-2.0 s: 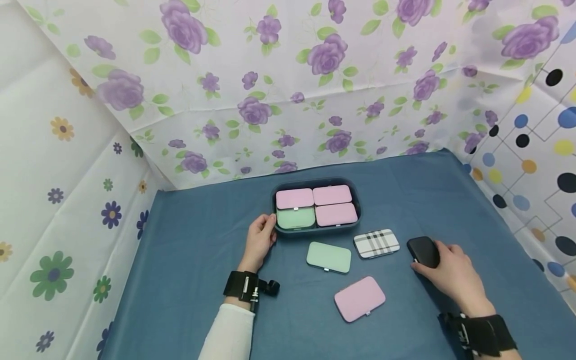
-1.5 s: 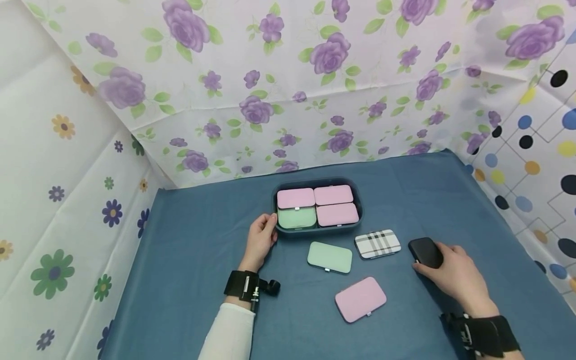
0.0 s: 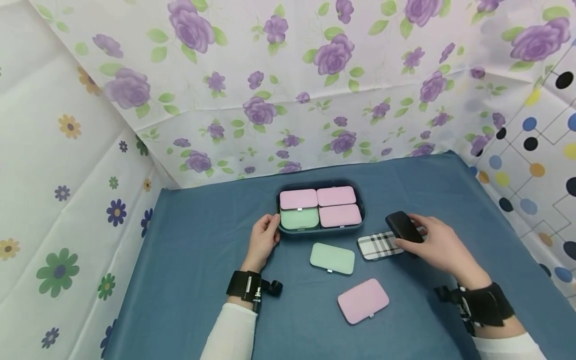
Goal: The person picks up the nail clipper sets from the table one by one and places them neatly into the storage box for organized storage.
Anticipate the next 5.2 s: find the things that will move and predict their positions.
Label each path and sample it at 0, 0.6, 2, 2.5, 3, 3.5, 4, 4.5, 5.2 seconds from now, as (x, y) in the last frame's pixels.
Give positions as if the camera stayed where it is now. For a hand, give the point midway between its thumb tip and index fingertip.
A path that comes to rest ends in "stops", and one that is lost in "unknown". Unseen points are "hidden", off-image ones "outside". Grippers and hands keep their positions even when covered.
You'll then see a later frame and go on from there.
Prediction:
black nail clipper case: (404, 228) (384, 219) (335, 215) (313, 216) (303, 219) stops
right hand: (394, 227) (374, 217) (327, 217) (306, 218) (297, 221) (292, 222) (291, 222) (292, 221) (297, 220)

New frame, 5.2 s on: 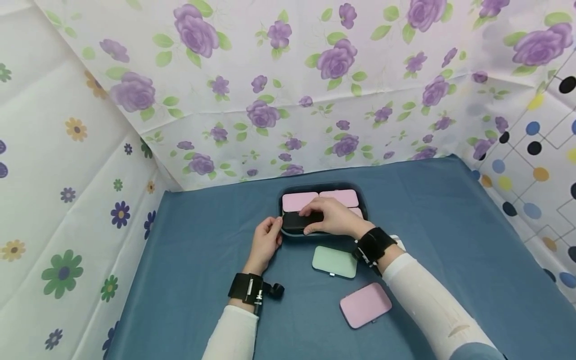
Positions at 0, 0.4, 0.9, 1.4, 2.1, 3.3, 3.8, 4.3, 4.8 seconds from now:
right hand: (299, 223) (309, 221) (303, 226) (298, 229) (298, 228) (343, 224) (376, 246) stops

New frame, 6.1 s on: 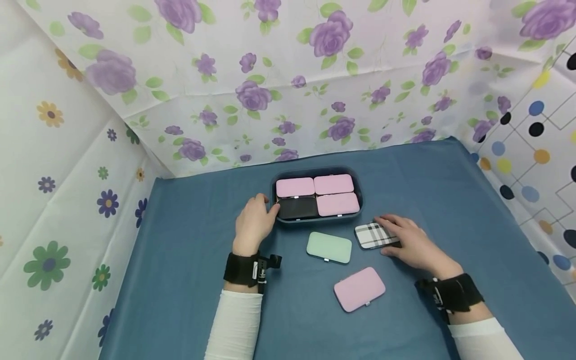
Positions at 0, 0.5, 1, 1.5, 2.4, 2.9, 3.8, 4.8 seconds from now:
white plaid nail clipper case: (376, 234) (377, 236) (384, 236) (390, 226) (363, 191) (334, 182) stops
right hand: (372, 232) (373, 234) (382, 234) (389, 226) (361, 193) (335, 183) (331, 181) (334, 185)

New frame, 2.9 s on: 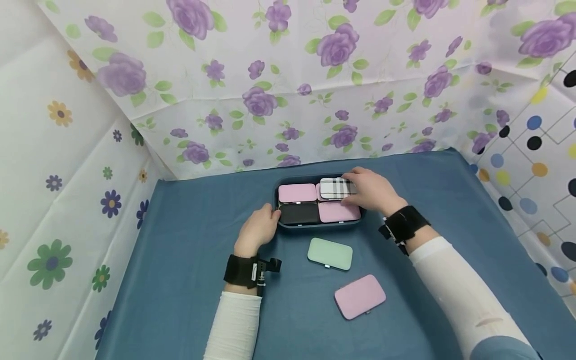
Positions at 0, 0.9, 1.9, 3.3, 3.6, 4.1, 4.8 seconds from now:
right hand: (338, 189) (333, 188) (337, 191) (354, 262) (353, 276) (352, 296) (353, 296)

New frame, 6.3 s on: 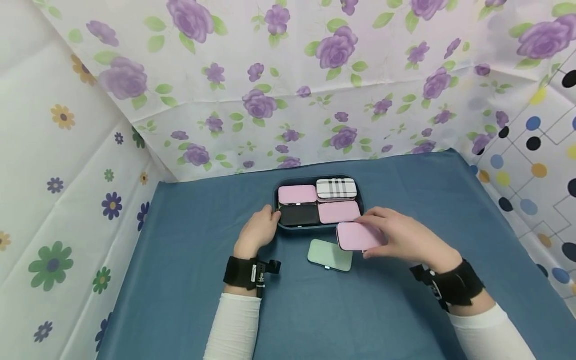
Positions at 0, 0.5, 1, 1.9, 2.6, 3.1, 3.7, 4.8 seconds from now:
pink nail clipper case: (362, 235) (350, 215) (340, 210) stops
left hand: (274, 216) (274, 216) (274, 216) (274, 216) (274, 216) (274, 216) (274, 215) (331, 244)
right hand: (355, 237) (344, 217) (335, 211) (334, 210) (336, 209) (341, 207) (360, 209) (358, 211)

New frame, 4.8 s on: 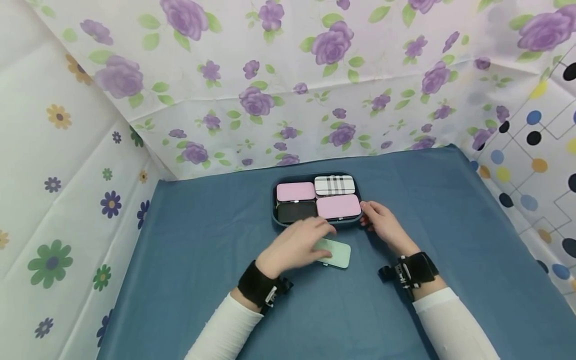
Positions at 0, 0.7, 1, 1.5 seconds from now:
mint green nail clipper case: (333, 253) (335, 255) (335, 256) (319, 231)
left hand: (328, 241) (334, 254) (333, 254) (317, 228)

